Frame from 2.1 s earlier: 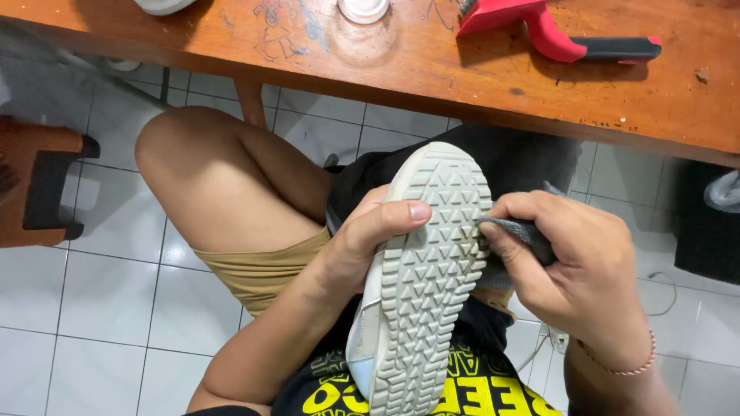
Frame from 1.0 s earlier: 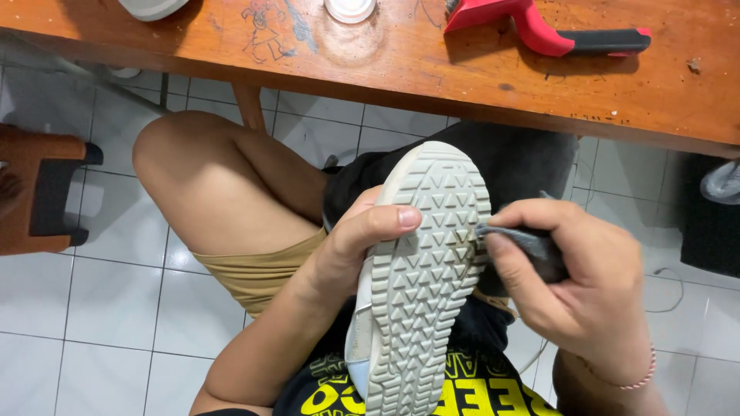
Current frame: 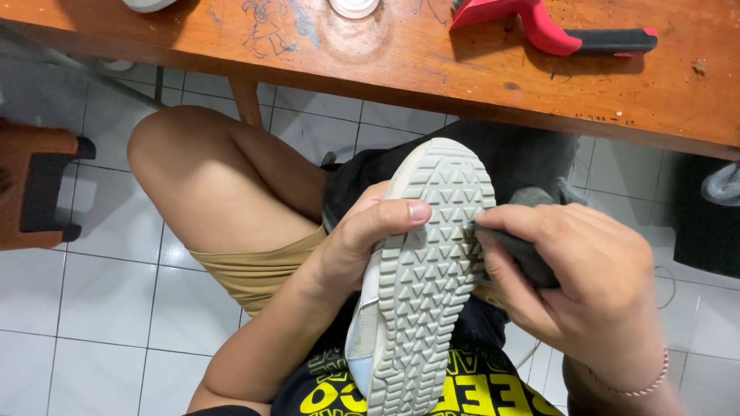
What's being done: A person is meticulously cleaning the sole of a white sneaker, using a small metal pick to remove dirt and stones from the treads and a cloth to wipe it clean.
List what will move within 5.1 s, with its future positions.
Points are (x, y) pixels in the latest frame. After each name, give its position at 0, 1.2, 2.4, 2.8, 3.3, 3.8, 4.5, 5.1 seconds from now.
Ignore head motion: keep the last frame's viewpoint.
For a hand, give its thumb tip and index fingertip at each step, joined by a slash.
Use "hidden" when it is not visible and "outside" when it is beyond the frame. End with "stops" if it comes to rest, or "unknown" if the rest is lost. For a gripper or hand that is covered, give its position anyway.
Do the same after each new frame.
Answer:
white sneaker: (423, 275) (433, 271) (433, 257) (432, 255) (437, 257) (440, 263) (436, 265) (433, 266)
gray cloth: (523, 250) (531, 231) (499, 246) (497, 247) (527, 253) (525, 264) (525, 257) (522, 256)
left hand: (423, 211)/(455, 206) (421, 207)/(467, 190) (451, 257)/(464, 182) (458, 261)/(464, 184) (470, 265)/(468, 201) (464, 271)/(469, 211) (456, 259)/(466, 205) (450, 254)/(465, 203)
right hand: (485, 236)/(486, 222) (560, 217)/(532, 218) (505, 236)/(514, 224) (494, 234)/(511, 201) (503, 230)/(515, 234) (500, 247)/(502, 251) (495, 238)/(494, 239) (492, 233)/(492, 234)

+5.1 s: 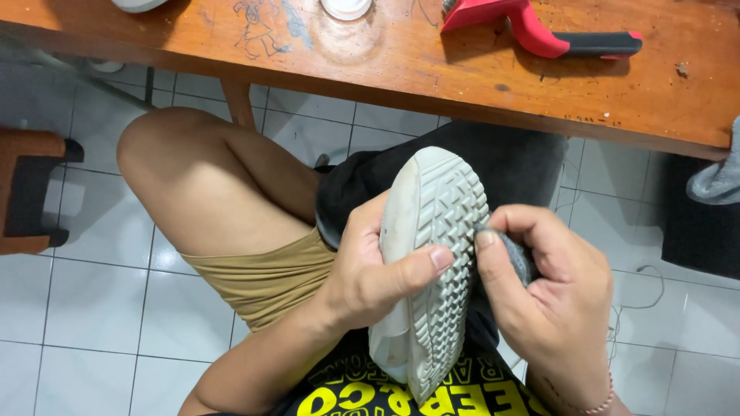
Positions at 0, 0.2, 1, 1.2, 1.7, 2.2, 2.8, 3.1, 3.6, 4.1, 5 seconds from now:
white sneaker: (428, 268) (429, 262) (409, 267) (409, 270) (410, 275) (423, 280) (411, 265) (389, 264) stops
gray cloth: (515, 257) (513, 240) (491, 247) (489, 248) (502, 236) (496, 197) stops
metal pick with white handle: outside outside outside outside outside outside outside (661, 4) (536, 216) (521, 214) (518, 224)
left hand: (445, 256)/(458, 205) (441, 240)/(455, 204) (382, 198)/(423, 202) (381, 204)/(426, 208) (399, 216)/(439, 202) (396, 231)/(479, 179) (385, 210)/(451, 157) (372, 197)/(440, 171) (371, 192)/(435, 191) (377, 200)/(427, 210) (384, 204)/(432, 209)
right hand: (486, 235)/(485, 236) (487, 211)/(486, 214) (514, 210)/(519, 206) (502, 212)/(508, 209) (462, 241)/(461, 234) (543, 146)/(518, 157) outside (670, 0)/outside (530, 210)/(526, 206) (531, 200)/(520, 208) (532, 214)/(525, 218)

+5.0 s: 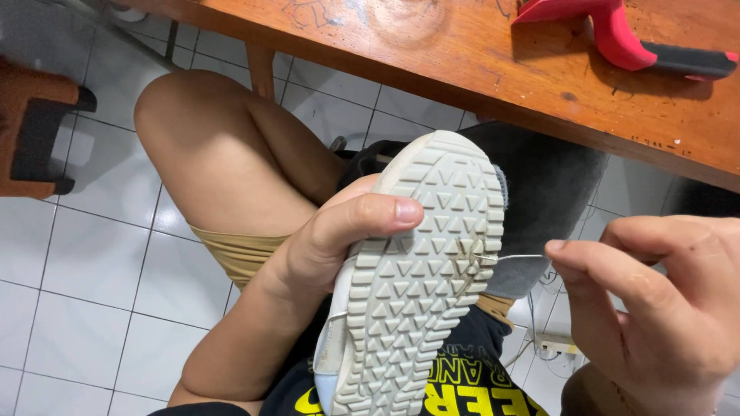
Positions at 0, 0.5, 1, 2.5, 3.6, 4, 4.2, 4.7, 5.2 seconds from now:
white sneaker: (412, 277) (412, 278) (412, 277) (425, 264) (425, 270) stops
gray cloth: (523, 208) (523, 208) (523, 208) (528, 226) (510, 235) (513, 239) (513, 239) (511, 246) (493, 255)
metal pick with white handle: (561, 255) (568, 251) (573, 252) (596, 280) (563, 251) (567, 267) (571, 263) (567, 277) (537, 290)
left hand: (412, 212)/(461, 222) (405, 208)/(454, 221) (402, 204)/(466, 204) (443, 207)/(465, 190) (469, 224)/(456, 214) (477, 230)/(462, 214) (480, 226)/(465, 218) (472, 231)/(472, 201) (456, 226)/(463, 202)
right hand: (568, 241)/(560, 244) (579, 237)/(573, 236) (581, 236)/(576, 239) (517, 245)/(536, 238) (490, 226)/(504, 226) (492, 234)/(506, 241) (491, 230)/(508, 241) (495, 242)/(503, 253) (486, 272)/(490, 257)

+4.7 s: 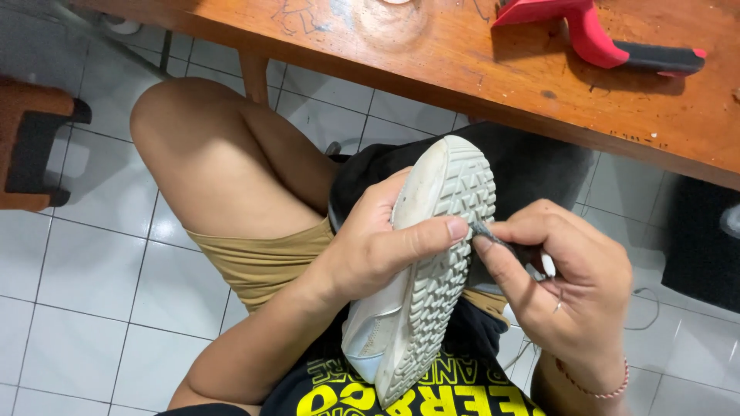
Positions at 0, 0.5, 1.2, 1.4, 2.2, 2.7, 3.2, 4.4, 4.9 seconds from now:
white sneaker: (422, 270) (418, 269) (424, 273) (426, 272) (416, 271) (392, 269) (291, 239) (281, 242) (283, 242)
gray cloth: (497, 239) (480, 249) (507, 262) (503, 256) (489, 253) (463, 251) (349, 218) (323, 201) (328, 201)
metal pick with white handle: (548, 265) (521, 279) (538, 272) (540, 272) (521, 273) (494, 267) (364, 203) (337, 187) (338, 191)
left hand: (458, 225)/(459, 197) (442, 221)/(450, 198) (456, 228)/(462, 202) (451, 226)/(465, 198) (431, 222)/(452, 202) (399, 214)/(426, 198) (286, 176)/(316, 182) (280, 176)/(306, 183) (283, 175)/(309, 183)
right hand: (481, 236)/(489, 246) (474, 266)/(478, 251) (487, 240)/(490, 246) (481, 232)/(487, 236) (467, 232)/(472, 235) (444, 237)/(448, 238) (329, 205)/(335, 203) (312, 187)/(316, 188) (315, 190)/(321, 193)

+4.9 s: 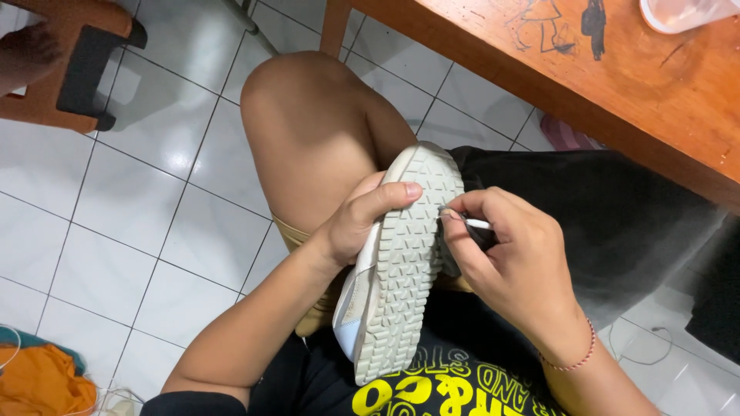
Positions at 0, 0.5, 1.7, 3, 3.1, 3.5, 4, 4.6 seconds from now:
metal pick with white handle: (479, 224) (475, 241) (469, 239) (455, 249) (460, 252) (458, 248) (453, 248) (464, 251)
right hand: (451, 216)/(454, 219) (446, 232)/(450, 226) (468, 228)/(455, 225) (471, 228)/(446, 226) (488, 229)/(453, 231) (470, 227)/(448, 227) (470, 228)/(447, 229) (481, 231)/(457, 231)

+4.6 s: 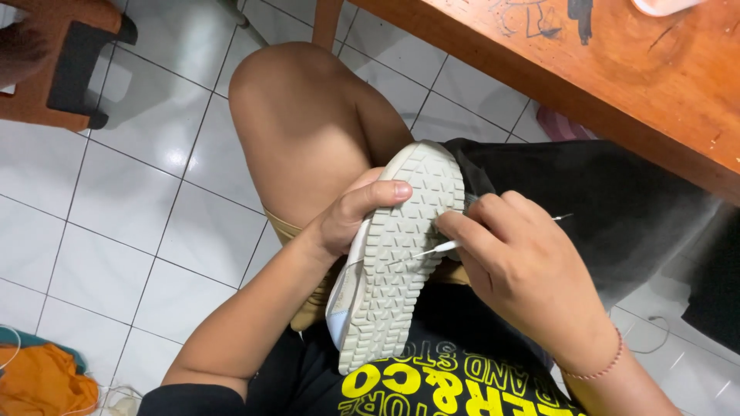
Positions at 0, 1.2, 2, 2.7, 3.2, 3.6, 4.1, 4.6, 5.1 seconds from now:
gray cloth: (451, 235) (446, 235) (452, 240) (456, 239) (451, 239) (449, 239) (455, 222) (466, 230) (457, 230)
metal pick with white handle: (453, 245) (466, 239) (470, 233) (469, 229) (465, 228) (466, 227) (473, 213) (490, 221) (478, 217)
right hand: (470, 224)/(445, 225) (453, 230)/(447, 219) (447, 227)/(450, 223) (442, 215)/(446, 217) (440, 211)/(441, 213) (437, 210)/(441, 211) (441, 220)/(447, 198) (449, 216)/(459, 217) (439, 217)/(456, 229)

